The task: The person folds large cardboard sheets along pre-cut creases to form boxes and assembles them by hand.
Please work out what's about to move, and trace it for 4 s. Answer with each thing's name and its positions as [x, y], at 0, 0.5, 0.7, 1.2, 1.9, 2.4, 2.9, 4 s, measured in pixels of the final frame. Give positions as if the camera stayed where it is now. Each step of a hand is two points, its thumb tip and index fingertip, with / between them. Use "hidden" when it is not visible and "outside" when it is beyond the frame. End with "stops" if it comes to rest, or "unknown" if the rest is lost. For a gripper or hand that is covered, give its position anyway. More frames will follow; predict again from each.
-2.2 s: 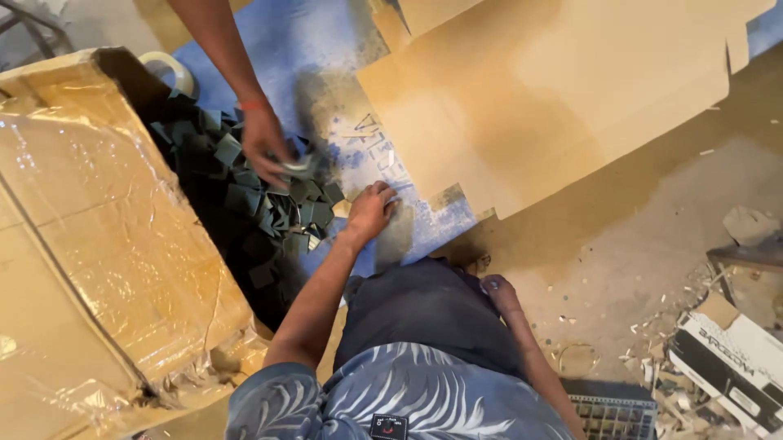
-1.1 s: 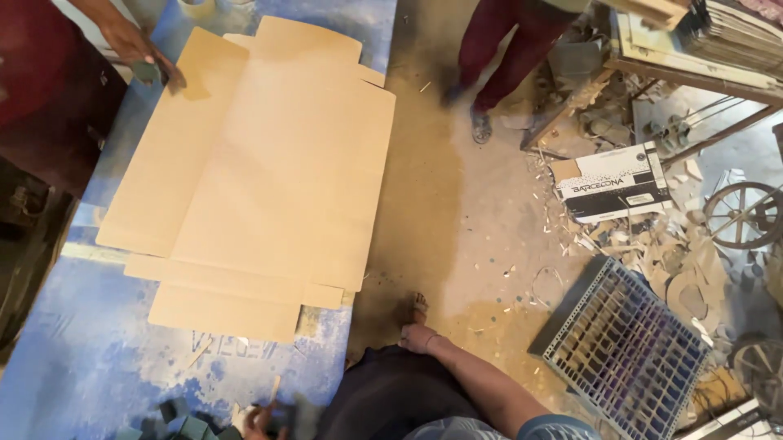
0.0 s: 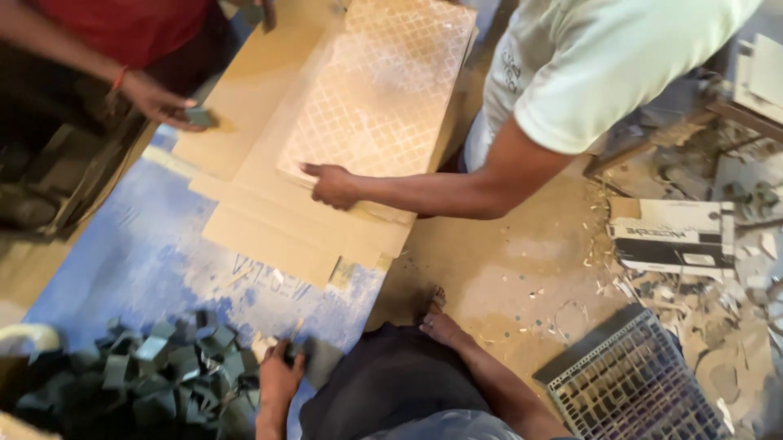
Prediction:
flat die-cut cardboard box sheet: [312, 116] [312, 116] [312, 116] [312, 116] [312, 116] [312, 116] [312, 116] [333, 118]
dark green plastic corner protector: [291, 353] [294, 351] [299, 354] [361, 300] [420, 238] [297, 263] [308, 248] [308, 263]
dark green plastic corner protector: hidden hidden hidden [376, 300] [439, 243] [442, 180] [439, 58] [424, 62]
left hand: [300, 352]/[287, 339] [303, 352]/[288, 339] [310, 354]/[294, 340] [350, 301]/[358, 282] [410, 237]/[418, 225] [298, 253]/[281, 255] [307, 242]/[298, 243] [306, 257]/[295, 287]
right hand: [419, 327]/[424, 324] [413, 330]/[417, 328] [411, 329]/[416, 326] [382, 306]/[368, 287] [446, 241]/[434, 233] [449, 172]/[442, 175] [445, 57]/[445, 62] [428, 55]/[428, 52]

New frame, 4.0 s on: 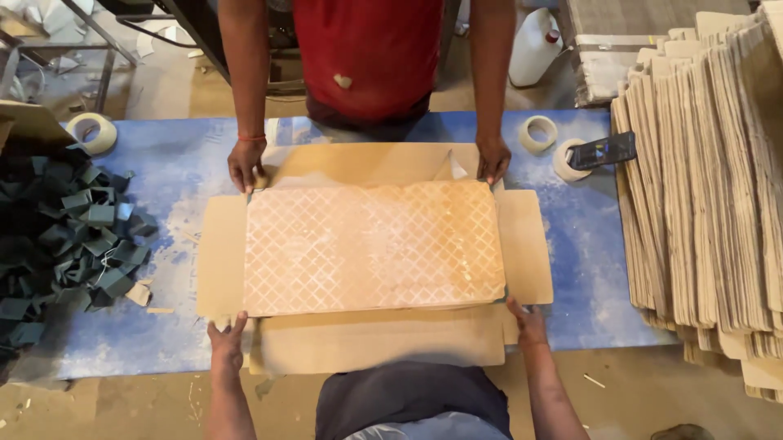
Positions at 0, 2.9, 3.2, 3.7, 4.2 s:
flat die-cut cardboard box sheet: [373, 257] [416, 216] [427, 205] outside outside
flat die-cut cardboard box sheet: hidden outside outside outside [515, 152]
left hand: [245, 313]/[218, 318] [344, 281]/[307, 296] [358, 270]/[319, 269] [415, 298]/[412, 283] [405, 338]/[417, 326]
right hand: [507, 298]/[516, 293] [753, 162]/outside [736, 165]/[781, 163] outside [461, 295]/[455, 274]

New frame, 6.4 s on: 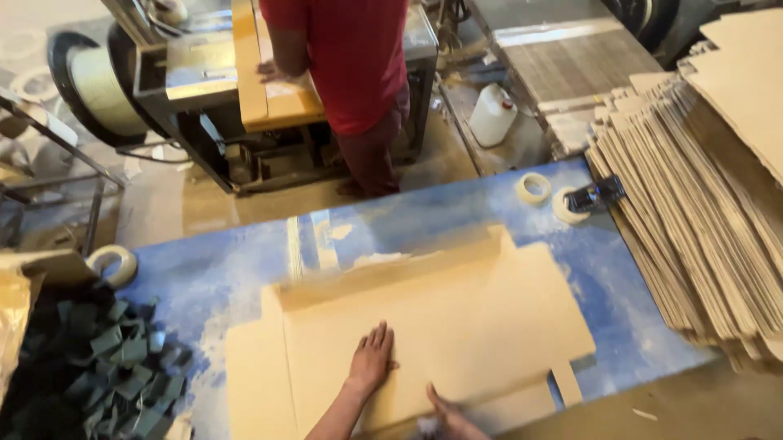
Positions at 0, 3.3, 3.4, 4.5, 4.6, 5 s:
flat die-cut cardboard box sheet: [410, 342] [371, 345] stops
left hand: [394, 356]/[390, 322] [124, 385]/[114, 376] [124, 386]/[117, 377] outside outside outside

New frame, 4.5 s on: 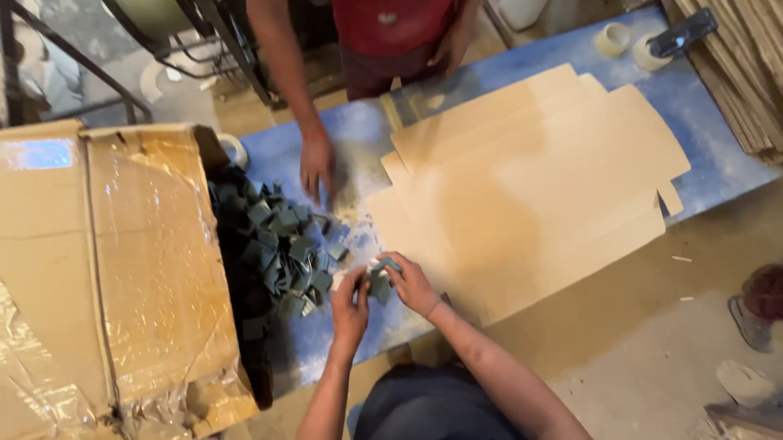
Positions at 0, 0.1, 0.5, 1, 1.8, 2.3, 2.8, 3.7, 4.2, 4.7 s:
dark green plastic corner protector: [371, 284] [356, 291] [362, 291] [499, 353] [536, 403] [548, 425] [538, 410] [552, 433] [523, 420] [466, 402]
dark green plastic corner protector: [387, 266] [397, 261] [445, 329] [515, 351] [567, 414] [569, 416] [562, 416] [562, 433] [539, 422] [479, 400]
left hand: [367, 284]/[364, 270] [349, 289]/[346, 277] [374, 293]/[368, 281] [505, 335]/[511, 340] [534, 387]/[543, 398] [553, 402]/[561, 402] [551, 404]/[547, 393] [573, 422]/[562, 395] [537, 407]/[534, 396] [477, 387]/[480, 380]
right hand: [385, 268]/[380, 257] [400, 263]/[399, 255] [443, 329]/[448, 321] [514, 350]/[512, 338] [575, 413]/[574, 399] [570, 419]/[568, 401] [564, 418]/[561, 396] outside/[568, 410] [543, 438]/[536, 404] [478, 415]/[479, 384]

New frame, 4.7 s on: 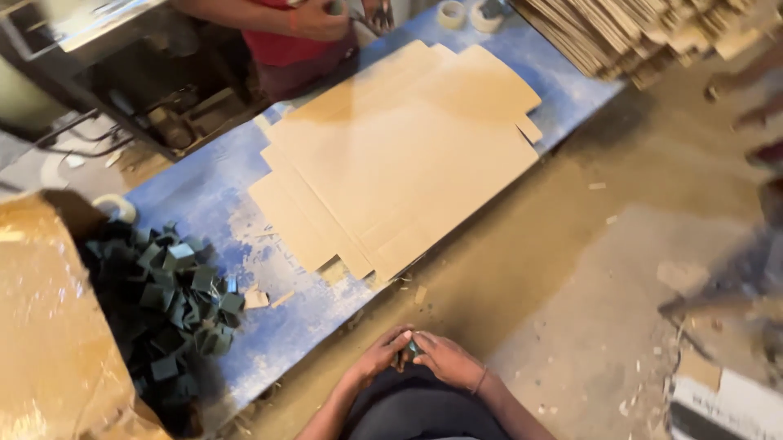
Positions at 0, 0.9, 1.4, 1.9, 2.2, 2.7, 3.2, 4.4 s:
dark green plastic corner protector: [405, 353] [403, 360] [412, 354] [421, 349] [436, 343] [426, 329] [416, 316] [446, 332]
dark green plastic corner protector: [415, 347] [418, 362] [420, 349] [463, 385] [492, 409] [450, 407] [513, 426] [537, 433]
left hand: [409, 335]/[416, 331] [414, 338]/[423, 349] unknown
right hand: [416, 360]/[413, 334] [409, 380]/[424, 358] [409, 368]/[428, 340] [456, 396]/[469, 371] [500, 415]/[505, 399] [452, 418]/[454, 402] [492, 426]/[507, 403] outside/[560, 435]

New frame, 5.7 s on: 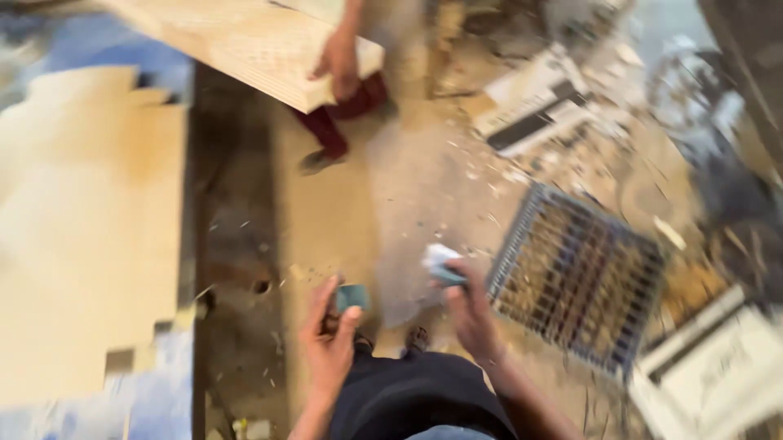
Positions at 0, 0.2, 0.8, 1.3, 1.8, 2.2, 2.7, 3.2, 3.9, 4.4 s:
dark green plastic corner protector: [351, 298] [362, 305] [259, 243] [208, 240] [193, 243] [128, 268] [112, 317] [128, 301] [135, 321] [136, 308]
dark green plastic corner protector: [449, 275] [403, 272] [269, 226] [192, 221] [193, 195] [173, 174] [144, 145] [163, 60] [169, 84] [161, 82]
left hand: [356, 310]/[338, 281] [374, 318]/[354, 288] [270, 247]/[267, 232] [215, 238]/[204, 224] [199, 233]/[189, 240] [126, 253]/[119, 267] [107, 309]/[103, 324] [116, 298]/[112, 309] [119, 325]/[119, 324] [124, 312]/[119, 316]
right hand: [444, 291]/[439, 267] [408, 280]/[395, 259] [282, 230]/[266, 220] [203, 226]/[186, 217] [202, 196]/[180, 190] [181, 175]/[166, 175] [148, 144]/[139, 142] [160, 52]/[167, 55] [144, 65]/[153, 80] [147, 65]/[149, 70]

